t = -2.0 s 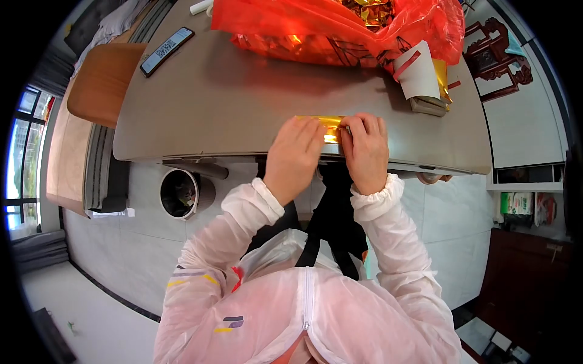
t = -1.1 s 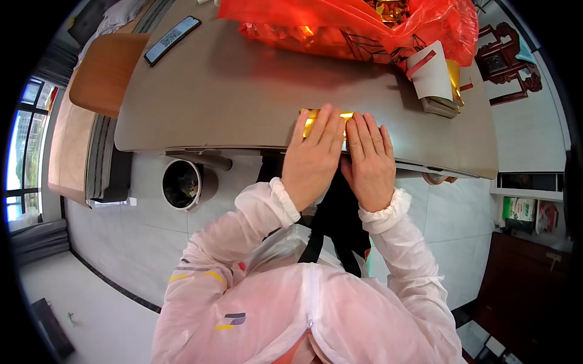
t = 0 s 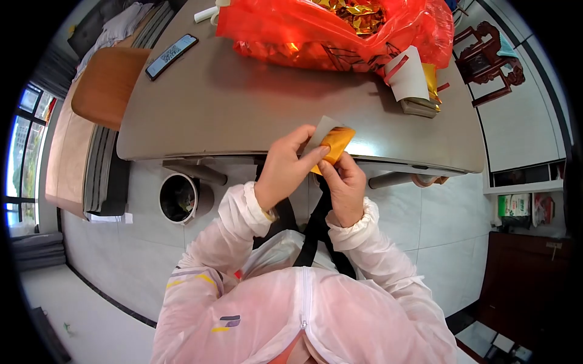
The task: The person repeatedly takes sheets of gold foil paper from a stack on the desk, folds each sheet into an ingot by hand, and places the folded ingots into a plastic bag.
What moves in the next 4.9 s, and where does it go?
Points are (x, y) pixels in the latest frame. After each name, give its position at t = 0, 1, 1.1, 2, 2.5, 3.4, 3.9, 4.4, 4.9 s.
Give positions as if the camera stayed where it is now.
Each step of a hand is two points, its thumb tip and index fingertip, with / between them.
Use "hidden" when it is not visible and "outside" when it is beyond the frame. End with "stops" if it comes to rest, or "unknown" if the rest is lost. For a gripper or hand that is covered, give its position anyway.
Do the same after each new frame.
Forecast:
gold foil paper sheet: (329, 143) (309, 137) (309, 136) (311, 136) (311, 136) (311, 134) (304, 136) (302, 131) (302, 131)
left hand: (326, 152)/(326, 135) (300, 166)/(313, 144) (298, 166)/(313, 145) (306, 167)/(319, 146) (299, 165)/(316, 149) (278, 159)/(290, 139) (287, 149)/(290, 141) (290, 137)/(287, 131) (287, 132)/(287, 124)
right hand: (316, 166)/(317, 157) (335, 150)/(334, 145) (332, 146)/(333, 142) (344, 153)/(335, 141) (340, 155)/(333, 138) (319, 162)/(324, 132) (317, 163)/(308, 142) (315, 161)/(301, 140) (312, 157)/(303, 139)

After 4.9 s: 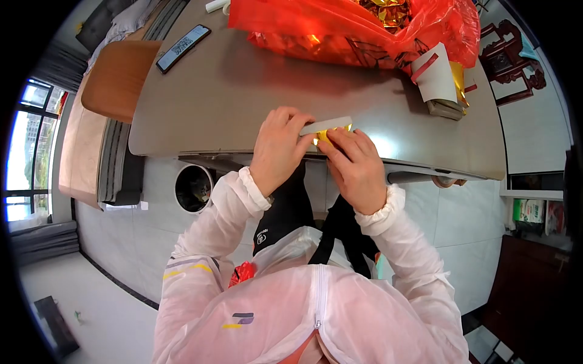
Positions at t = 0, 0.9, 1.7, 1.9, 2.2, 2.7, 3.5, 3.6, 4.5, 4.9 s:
gold foil paper sheet: (324, 131) (331, 142) (326, 144) (334, 149) (345, 157) (351, 161) (340, 168) (340, 168) (347, 173) (342, 181)
left hand: (309, 132)/(308, 123) (313, 154)/(316, 144) (313, 157)/(313, 138) (313, 156)/(313, 144) (328, 163)/(328, 169) (335, 165)/(337, 175) (335, 175)/(331, 151) (336, 177)/(332, 151) (326, 177)/(342, 164) (324, 176)/(337, 163)
right hand: (334, 160)/(325, 141) (355, 143)/(347, 133) (337, 157)/(337, 130) (352, 157)/(354, 139) (362, 162)/(357, 153) (357, 171)/(350, 159) (352, 176)/(359, 181) (349, 179)/(358, 183) (358, 173)/(369, 185) (355, 173)/(358, 182)

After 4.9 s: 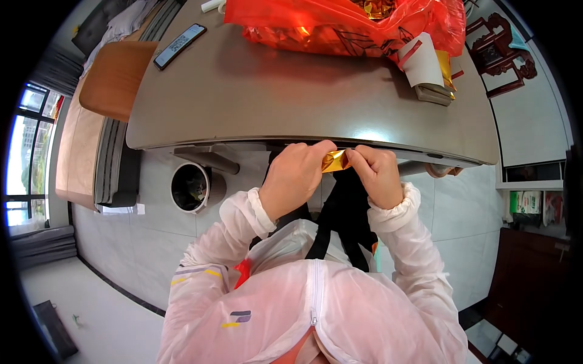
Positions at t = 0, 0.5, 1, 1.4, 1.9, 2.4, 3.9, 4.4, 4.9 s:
gold foil paper sheet: (334, 161) (354, 89) hidden hidden hidden hidden hidden hidden hidden
gold foil paper sheet: hidden hidden (423, 69) (420, 70) (384, 108) (330, 120) (316, 105) stops
left hand: (316, 157)/(328, 143) (283, 118)/(281, 96) (280, 110)/(285, 103) (282, 114)/(286, 109) (317, 142)/(320, 112) (318, 148)/(322, 137) (313, 155)/(327, 116) (317, 155)/(339, 124) (320, 155)/(337, 119)
right hand: (346, 153)/(350, 163) (379, 90)/(389, 113) (427, 83)/(425, 61) (434, 94)/(424, 70) (392, 120)/(395, 116) (353, 148)/(353, 140) (341, 112)/(341, 100) (343, 108)/(340, 97) (347, 106)/(340, 97)

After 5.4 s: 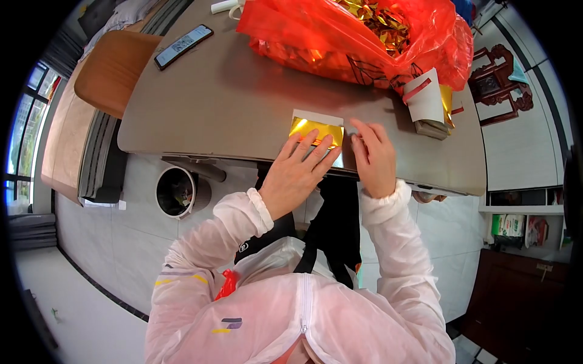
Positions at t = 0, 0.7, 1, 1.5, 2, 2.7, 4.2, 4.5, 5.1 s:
gold foil paper sheet: (317, 130) (315, 131) (316, 131) (321, 136) (344, 139) (339, 145) stops
left hand: (317, 178)/(337, 149) (286, 172)/(292, 141) (317, 180)/(321, 149) (293, 172)/(294, 140) (318, 185)/(324, 164) (319, 167)/(320, 158) (327, 145)/(326, 136) (328, 138)/(326, 132) (325, 138)/(326, 130)
right hand: (351, 139)/(350, 121) (304, 183)/(304, 147) (333, 181)/(331, 149) (336, 177)/(333, 155) (356, 168)/(360, 164) (353, 170)/(354, 155) (351, 153)/(355, 141) (353, 150)/(356, 141) (354, 148)/(358, 144)

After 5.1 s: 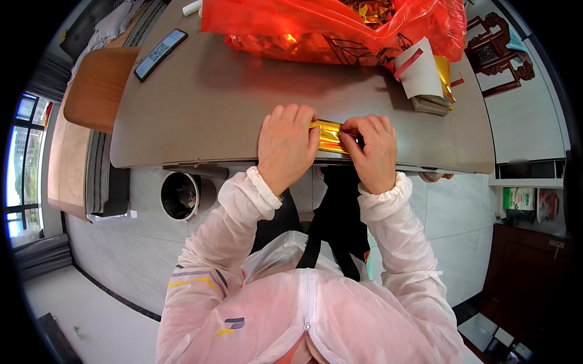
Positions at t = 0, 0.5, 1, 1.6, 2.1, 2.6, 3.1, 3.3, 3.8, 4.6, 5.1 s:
gold foil paper sheet: (328, 136) (330, 135) (333, 135) (324, 132) (325, 132) (342, 152) (317, 151) (316, 143) stops
left hand: (312, 128)/(311, 119) (325, 160)/(328, 129) (320, 168)/(325, 125) (311, 165)/(308, 119) (296, 170)/(295, 129) (332, 166)/(322, 116) (315, 143)/(340, 117) (308, 140)/(320, 122) (299, 170)/(315, 153) (302, 172)/(318, 154) (296, 172)/(317, 154)
right hand: (345, 135)/(348, 130) (343, 140)/(347, 127) (351, 163)/(351, 134) (341, 162)/(340, 132) (346, 161)/(349, 134) (333, 173)/(336, 162) (341, 166)/(333, 149) (335, 160)/(328, 143) (330, 145)/(334, 143) (345, 150)/(341, 141) (341, 163)/(335, 141)

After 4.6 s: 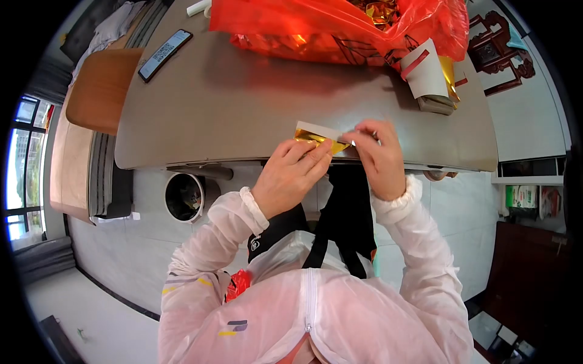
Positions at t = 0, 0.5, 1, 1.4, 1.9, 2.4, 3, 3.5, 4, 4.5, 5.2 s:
gold foil paper sheet: (322, 138) (324, 140) (324, 138) (325, 134) (320, 141) (321, 138) (321, 138) (319, 142) (325, 140) (331, 151) (338, 147)
left hand: (313, 171)/(328, 153) (307, 172)/(328, 154) (317, 170)/(335, 150) (319, 171)/(330, 150) (300, 159)/(305, 147) (307, 142)/(302, 137) (305, 136)/(304, 126) (310, 140)/(303, 127) (313, 140)/(306, 130) (313, 168)/(318, 153) (318, 161)/(320, 144)
right hand: (355, 149)/(351, 141) (351, 163)/(345, 141) (335, 179)/(340, 140) (327, 173)/(327, 140) (336, 173)/(326, 148) (337, 168)/(325, 146) (335, 170)/(320, 149) (330, 154)/(323, 141) (339, 132)/(334, 125) (349, 150)/(343, 142) (358, 161)/(361, 135)

